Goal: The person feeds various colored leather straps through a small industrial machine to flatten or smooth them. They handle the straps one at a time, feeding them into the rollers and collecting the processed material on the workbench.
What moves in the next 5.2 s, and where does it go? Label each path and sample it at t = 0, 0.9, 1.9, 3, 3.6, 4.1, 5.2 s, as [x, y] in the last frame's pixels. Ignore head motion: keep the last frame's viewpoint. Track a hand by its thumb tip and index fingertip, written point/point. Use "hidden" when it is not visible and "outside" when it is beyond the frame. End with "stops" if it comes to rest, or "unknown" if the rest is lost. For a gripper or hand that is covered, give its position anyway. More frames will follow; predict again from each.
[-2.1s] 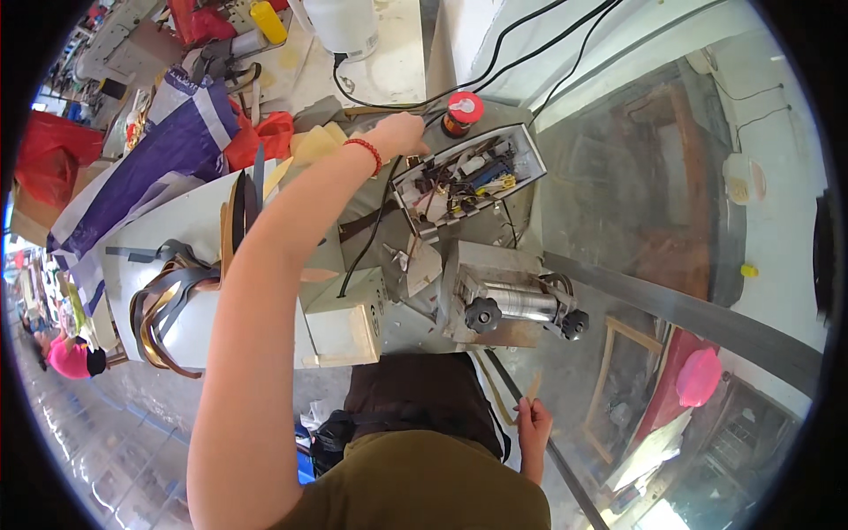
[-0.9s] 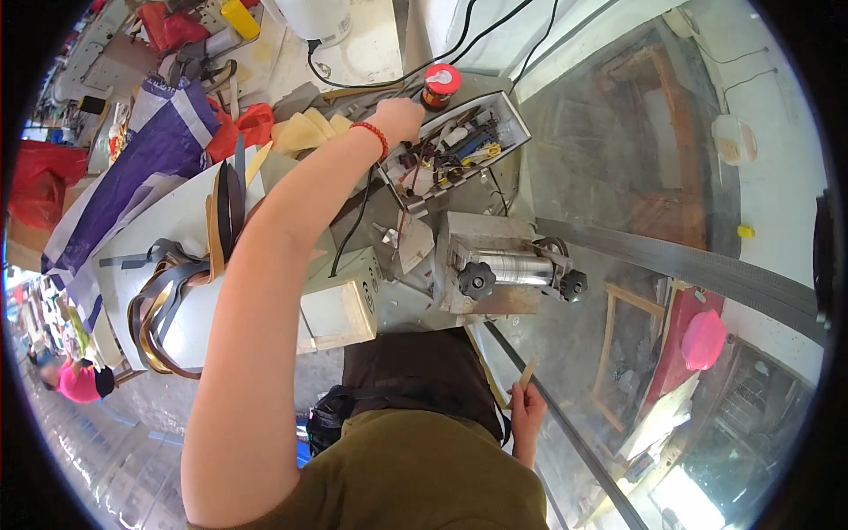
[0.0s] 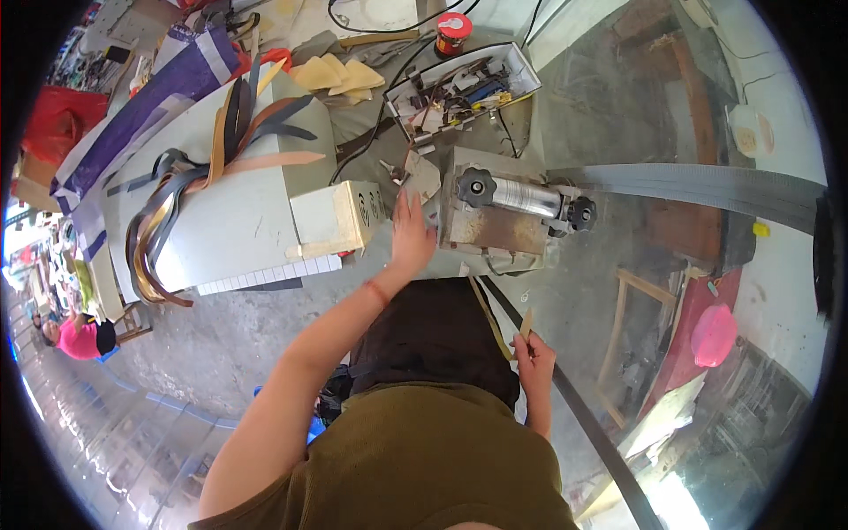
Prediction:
gold leather strap: [523, 329] [503, 318] [344, 425] [351, 411] [346, 399] [315, 383] [361, 368]
metal strap folding guide: hidden [416, 264] [337, 406] [344, 405] [339, 393] [323, 381] [358, 360]
left hand: [427, 228]/[415, 201] [413, 265]/[409, 260] [334, 410]/[336, 406] [346, 409]/[352, 405] [347, 401]/[350, 395] [314, 382]/[314, 377] [370, 371]/[374, 360]
right hand: [516, 337]/[518, 348] [500, 333]/[494, 338] [349, 442]/[358, 440] [529, 227]/[513, 229] [510, 250]/[507, 265] unknown

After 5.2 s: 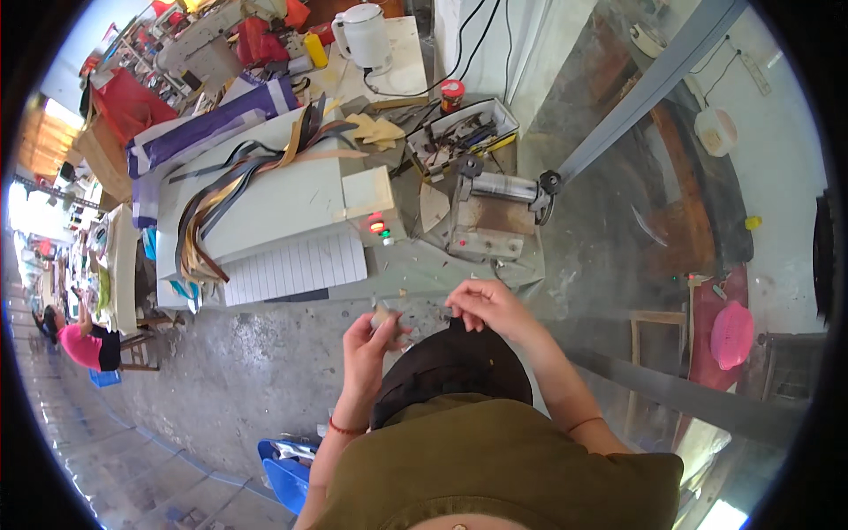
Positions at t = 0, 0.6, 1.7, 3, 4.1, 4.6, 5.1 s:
gold leather strap: [382, 318] [410, 334] [406, 350] [461, 282] [487, 278] [484, 233] [489, 223]
metal strap folding guide: [379, 310] [409, 319] [407, 329] [458, 285] [483, 284] [487, 223] [489, 220]
left hand: [390, 320]/[393, 313] [413, 343]/[425, 331] [410, 357]/[421, 359] [455, 299]/[456, 291] [480, 288]/[482, 294] [486, 236]/[488, 246] [489, 222]/[495, 244]
right hand: [457, 296]/[455, 303] [418, 329]/[424, 325] [406, 343]/[416, 340] [469, 273]/[463, 268] [498, 259]/[487, 263] [548, 224]/[554, 209] [551, 168]/[551, 159]

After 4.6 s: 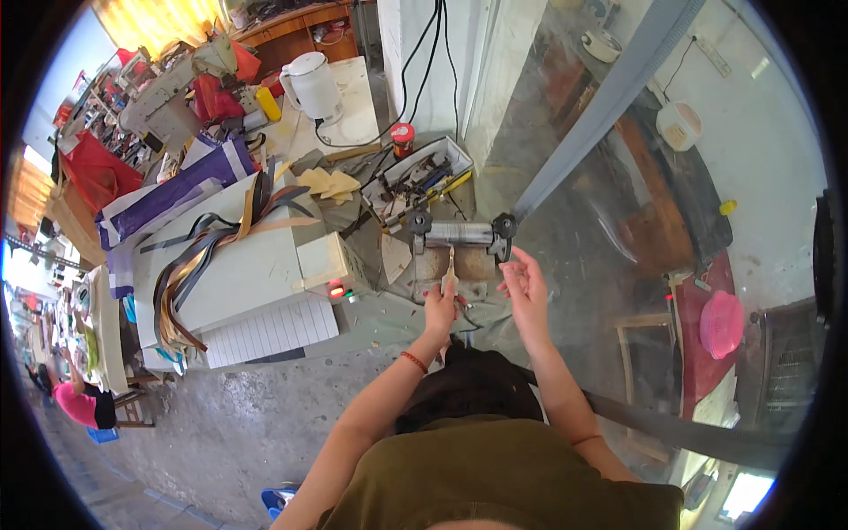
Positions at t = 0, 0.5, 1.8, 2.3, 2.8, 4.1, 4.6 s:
gold leather strap: [449, 280] [452, 268] [455, 185] [457, 167] [459, 149] [481, 101] [407, 31]
left hand: [450, 283]/[455, 292] [452, 269]/[461, 289] [457, 285]/[467, 294] [456, 284]/[466, 293] [456, 285]/[466, 294] [456, 282]/[466, 290] [364, 162]/[361, 149]
right hand: [507, 270]/[514, 252] [504, 215]/[503, 204] [453, 143]/[464, 130] [459, 107]/[472, 95] [464, 72]/[478, 60] outside unknown

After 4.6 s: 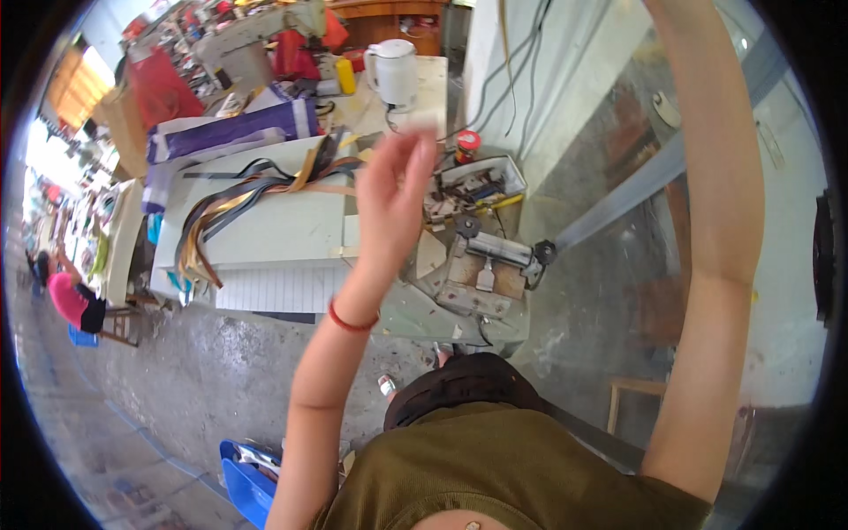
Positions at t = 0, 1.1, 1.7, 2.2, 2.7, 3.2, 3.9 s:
gold leather strap: [505, 46] [316, 251] [333, 250] stops
left hand: [437, 153]/[436, 140] [275, 288]/[274, 284] [301, 287]/[302, 281] [320, 330]/[320, 328] [334, 350]/[333, 346] [299, 308]/[298, 305] [302, 187]/[296, 183]
right hand: outside [392, 183]/[413, 159] [449, 333]/[447, 332] [481, 309]/[473, 318] [472, 301]/[466, 310] [473, 311]/[463, 323] [331, 195]/[334, 186]

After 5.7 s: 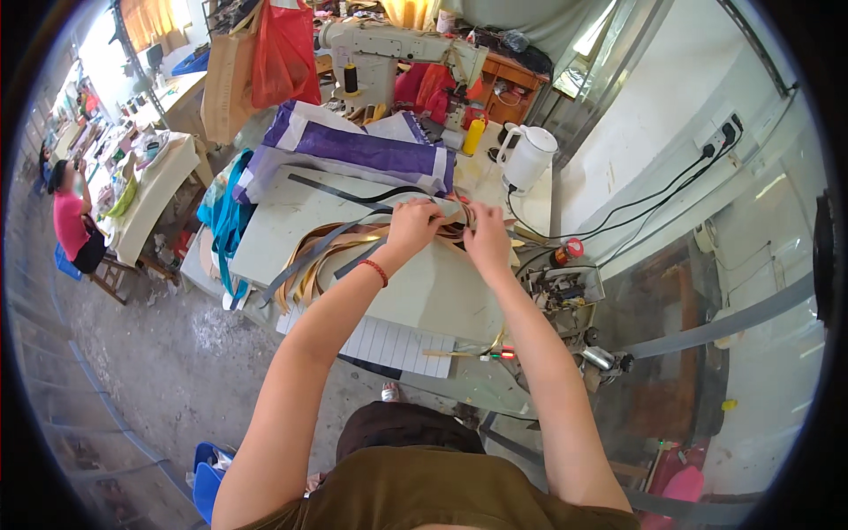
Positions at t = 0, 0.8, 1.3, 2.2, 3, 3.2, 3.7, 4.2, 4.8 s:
metal strap folding guide: [578, 374] [578, 374] [578, 374] [578, 374] [564, 405] [571, 408] [588, 417] [608, 427] [601, 434]
pinkish tan leather strap: hidden [519, 326] [420, 397] [547, 432] [566, 433] [562, 427] [576, 425] [593, 435] [584, 442]
bundle of colored leather straps: [371, 232] [390, 242] stops
left hand: [439, 219]/[437, 219] [456, 348]/[466, 340] [478, 437]/[491, 427] [551, 438]/[549, 438] [555, 407]/[558, 399] [557, 417]/[561, 410] [572, 422]/[572, 424] [592, 437]/[584, 443] [583, 442]/[579, 449]
right hand: [466, 227]/[475, 215] [538, 288]/[517, 270] [562, 398]/[548, 384] [542, 449]/[541, 443] [567, 439]/[564, 444] [564, 429]/[563, 436] [583, 429]/[588, 427] [603, 430]/[604, 433] [597, 430]/[598, 428]

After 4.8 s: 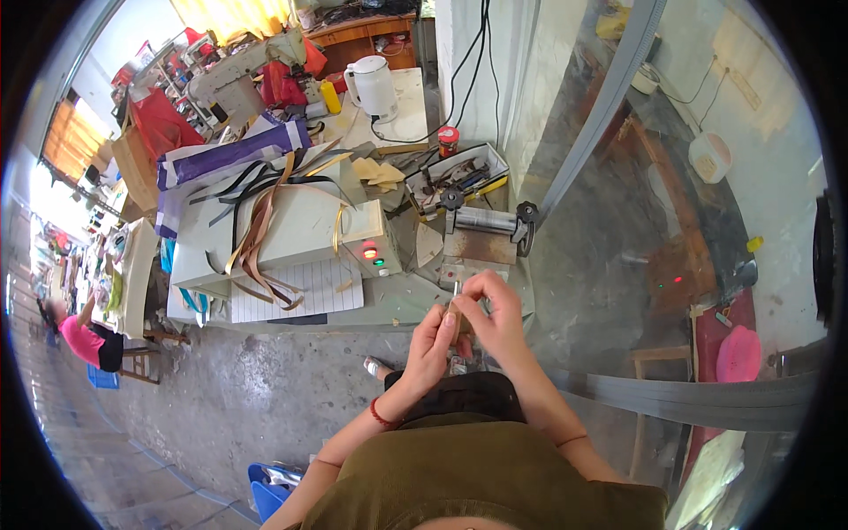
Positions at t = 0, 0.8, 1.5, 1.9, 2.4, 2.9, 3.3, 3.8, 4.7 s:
metal strap folding guide: [456, 295] [457, 324] [473, 259] [476, 251] [481, 251] [478, 252] [482, 252] [482, 249] [404, 249]
pinkish tan leather strap: [454, 315] [460, 320] [470, 273] [476, 254] [483, 255] [487, 192] [500, 169] [513, 120] [334, 11]
left hand: [453, 315]/[460, 329] [458, 333]/[456, 339] [473, 259]/[477, 277] [477, 258]/[485, 277] [480, 264]/[489, 279] [479, 264]/[487, 279] [482, 265]/[489, 278] [483, 262]/[489, 276] [368, 71]/[356, 51]
right hand: [463, 295]/[468, 293] [468, 294]/[467, 298] [528, 277]/[536, 255] [494, 207]/[496, 197] [484, 216]/[486, 213] [495, 157]/[505, 152] [516, 107]/[528, 104] [539, 37]/[553, 33] outside

